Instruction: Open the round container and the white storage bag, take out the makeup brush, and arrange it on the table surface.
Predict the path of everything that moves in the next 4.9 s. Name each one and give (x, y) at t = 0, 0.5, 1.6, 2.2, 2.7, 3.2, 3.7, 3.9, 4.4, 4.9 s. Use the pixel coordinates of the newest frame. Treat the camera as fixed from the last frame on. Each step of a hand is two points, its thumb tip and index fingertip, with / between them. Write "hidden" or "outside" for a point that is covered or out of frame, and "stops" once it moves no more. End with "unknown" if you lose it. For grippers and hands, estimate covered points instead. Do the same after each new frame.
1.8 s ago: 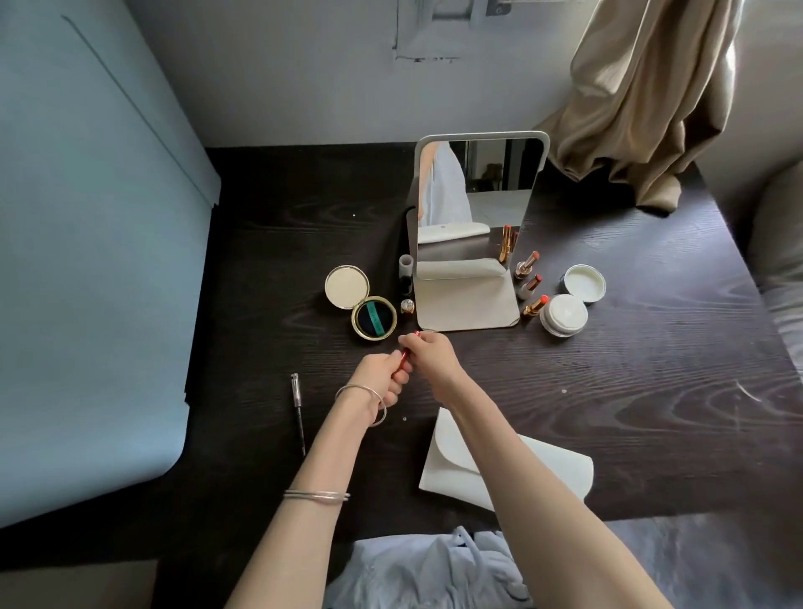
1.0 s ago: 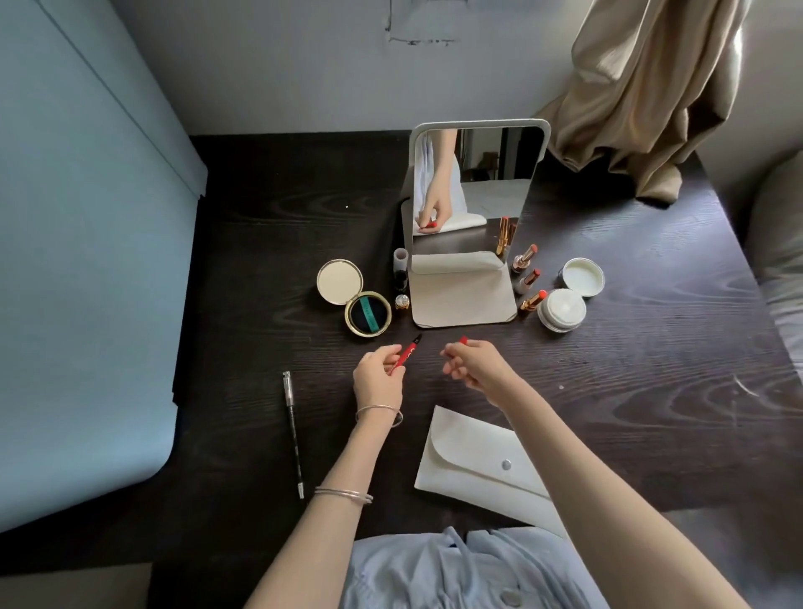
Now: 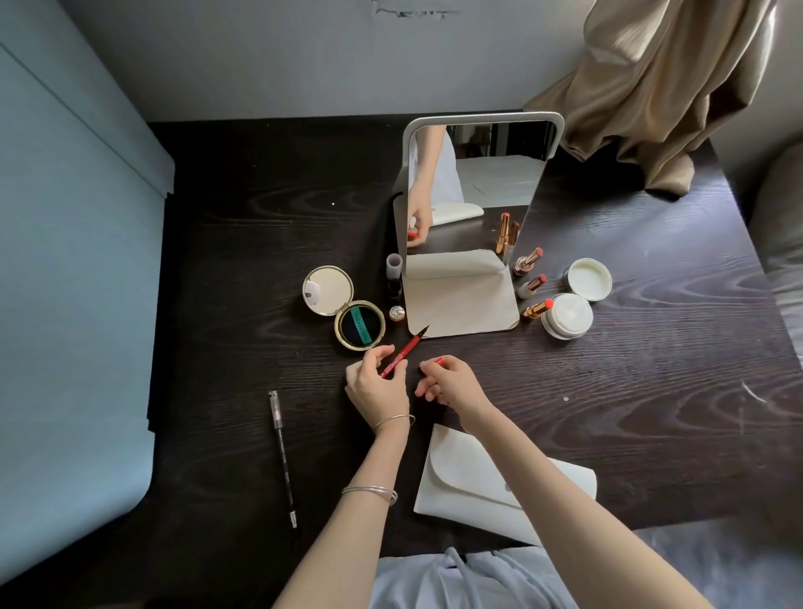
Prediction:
small red eyeliner cap: (439, 360) (433, 359) (442, 353) hidden hidden (392, 340) (397, 341) stops
left hand: (406, 363)/(393, 347) (400, 370)/(389, 359) (406, 365)/(390, 356) (413, 361)/(408, 348) (411, 367)/(408, 352) (394, 346)/(389, 338) (397, 352)/(394, 342) (400, 349)/(394, 340) (398, 353)/(393, 342) (361, 362)/(359, 350)
right hand: (423, 365)/(422, 369) (416, 362)/(412, 365) (423, 357)/(423, 359) (409, 347)/(411, 378) (405, 368)/(400, 361) (416, 369)/(418, 364) (422, 376)/(422, 374) (422, 377)/(421, 375) (422, 378)/(421, 376) (410, 379)/(410, 377)

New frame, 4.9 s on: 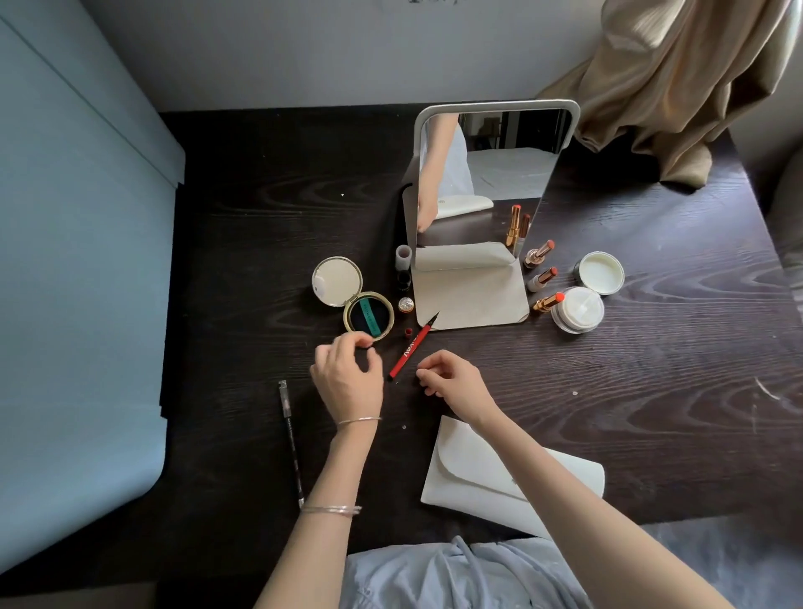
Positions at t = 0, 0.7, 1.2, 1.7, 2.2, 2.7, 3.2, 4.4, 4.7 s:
black eyebrow pencil: (292, 448) (351, 419) (563, 426) (568, 374) (612, 408) (596, 407) (547, 367) (546, 347) (551, 354)
clear pencil cap: (284, 398) (337, 367) (506, 350) (540, 355) (533, 356) (554, 376) (523, 349) (534, 348) (561, 353)
left hand: (370, 353)/(368, 341) (343, 381)/(339, 381) (516, 356)/(547, 366) (555, 353)/(577, 364) (541, 353)/(564, 368) (566, 376)/(587, 374) (544, 350)/(546, 341) (555, 356)/(548, 351) (567, 362)/(556, 351)
right hand: (419, 370)/(418, 368) (383, 398)/(377, 400) (524, 374)/(526, 394) (575, 371)/(553, 354) (609, 382)/(598, 384) (579, 374)/(591, 396) (572, 384)/(567, 379) (566, 355)/(560, 355) (566, 355)/(567, 351)

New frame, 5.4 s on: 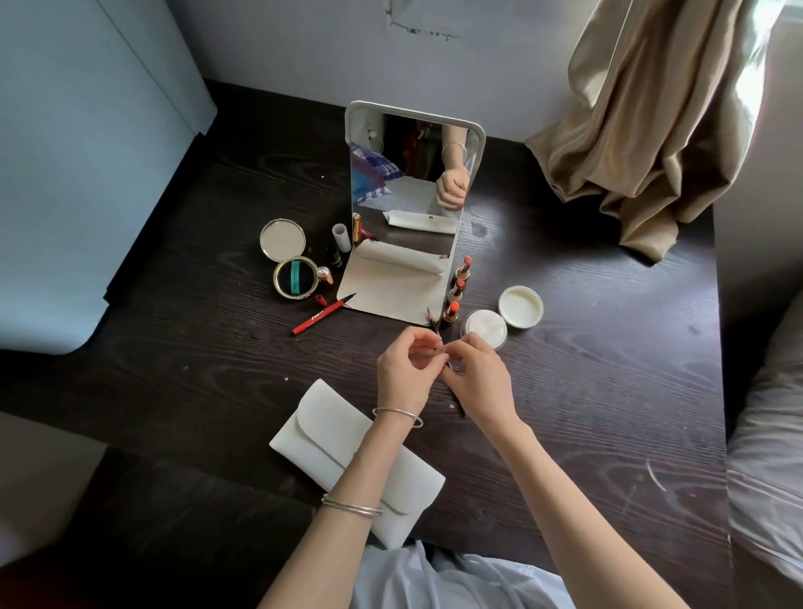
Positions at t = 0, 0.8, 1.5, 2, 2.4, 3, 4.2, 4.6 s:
clear pencil cap: (439, 350) (459, 340) (456, 336) (453, 335) stops
left hand: (445, 355)/(441, 340) (458, 343)/(452, 328) (452, 341)/(450, 327) (448, 343)/(444, 325) (443, 349)/(437, 329) (439, 355)/(432, 334) (338, 407)/(354, 391) (341, 429)/(360, 408)
right hand: (438, 361)/(437, 353) (458, 346)/(460, 339) (461, 338)/(460, 336) (459, 340)/(459, 340) (455, 339)/(455, 338) (453, 341)/(454, 340) (356, 456)/(374, 418) (325, 512)/(358, 430)

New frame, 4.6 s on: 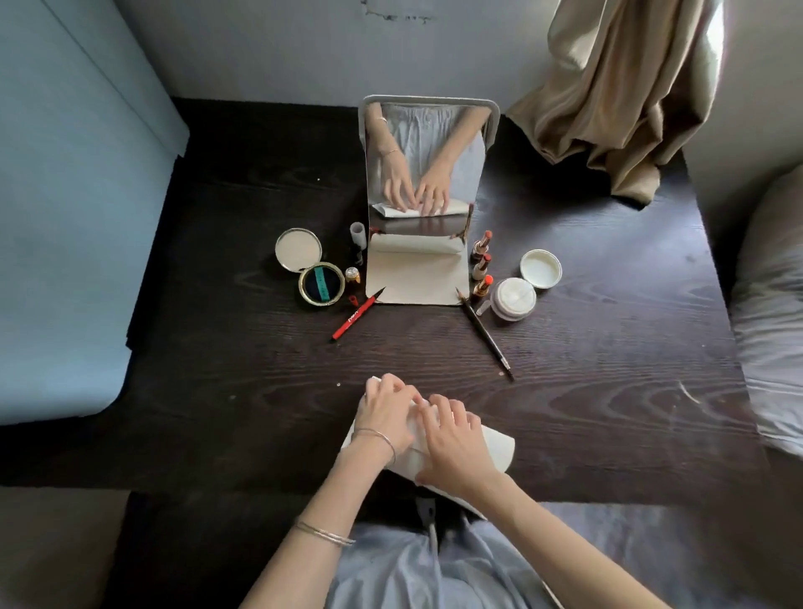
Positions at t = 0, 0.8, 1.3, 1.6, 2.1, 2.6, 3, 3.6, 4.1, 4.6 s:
white storage pouch: (427, 446) (429, 451) (416, 435) (416, 434) (415, 424) (417, 422) (413, 425) (413, 425) (410, 435) (402, 443)
bunch of pink makeup brushes: hidden hidden hidden hidden hidden hidden hidden (374, 399) (403, 389) hidden
left hand: (410, 417)/(421, 394) (416, 421)/(419, 397) (408, 425)/(383, 419) (391, 437)/(386, 427) (398, 440)/(397, 397) (390, 438)/(379, 387) (361, 424)/(360, 405) (346, 441)/(333, 424) (360, 382)/(359, 385) (377, 373)/(377, 375)
right hand: (418, 497)/(424, 415) (431, 444)/(417, 414) (436, 421)/(420, 414) (437, 394)/(420, 393) (438, 395)/(434, 373) (440, 387)/(426, 385) (432, 411)/(438, 411) (417, 417)/(416, 417) (392, 433)/(390, 431) (363, 417)/(363, 429)

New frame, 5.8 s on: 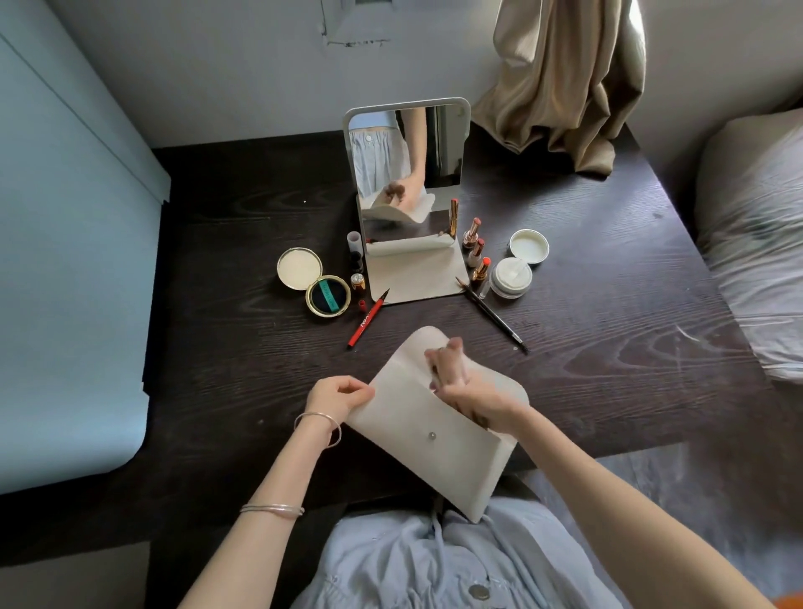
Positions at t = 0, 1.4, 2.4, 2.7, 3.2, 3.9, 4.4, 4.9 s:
white storage pouch: (437, 421) (432, 389) (439, 384) stops
bunch of pink makeup brushes: (457, 380) (491, 394) (461, 390) (451, 395) (450, 402) (451, 406) (443, 392) (420, 388)
thin black and gold brush: hidden hidden (450, 379) (441, 383) (439, 385) (434, 381) (387, 397) (383, 399)
left hand: (373, 391)/(374, 393) (382, 414)/(358, 398) (447, 384)/(435, 375) (439, 383)/(434, 373) (439, 379)/(434, 386) (434, 376)/(432, 382) (386, 384)/(384, 390) (379, 384)/(379, 390)
right hand: (430, 392)/(425, 384) (465, 376)/(467, 367) (435, 370)/(428, 370) (430, 374)/(425, 371) (440, 383)/(435, 380) (431, 379)/(427, 381) (411, 383)/(421, 383) (397, 374)/(411, 370)

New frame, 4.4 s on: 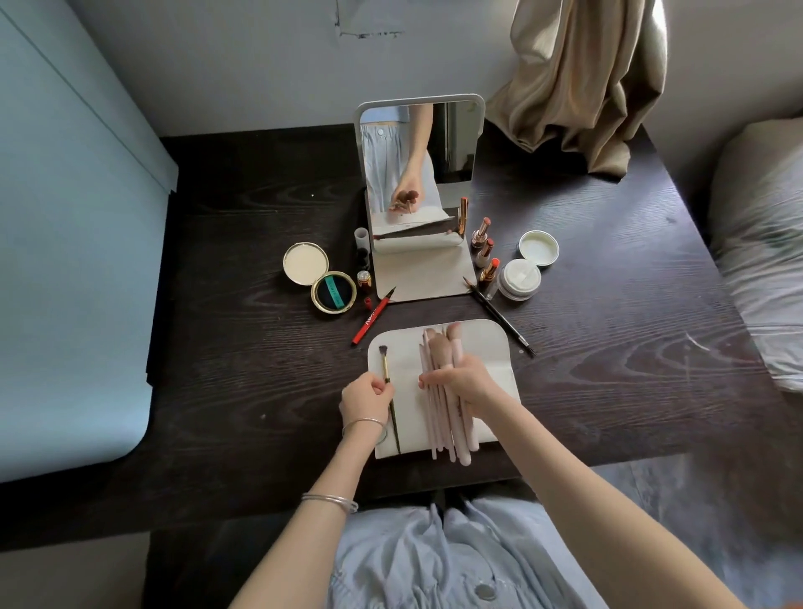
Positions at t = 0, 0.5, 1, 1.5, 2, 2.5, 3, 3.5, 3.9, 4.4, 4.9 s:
bunch of pink makeup brushes: (447, 393) (423, 388) (424, 389) (433, 391) (437, 389) (456, 388) (461, 397) stops
left hand: (389, 384)/(387, 389) (382, 383)/(382, 389) (381, 378)/(379, 385) (390, 377)/(379, 385) (403, 384)/(378, 380) (412, 388)/(408, 361) (421, 396)/(418, 367) (418, 363)/(413, 361) (421, 364)/(412, 368) (418, 363)/(409, 360) (422, 349)/(409, 348)
right hand: (415, 384)/(425, 383) (400, 373)/(415, 370) (403, 377)/(416, 373) (410, 375)/(423, 374) (411, 370)/(427, 368) (439, 368)/(445, 365) (431, 384)/(445, 378) (434, 379)/(441, 373) (433, 378)/(444, 374) (430, 379)/(445, 373) (434, 379)/(452, 376)

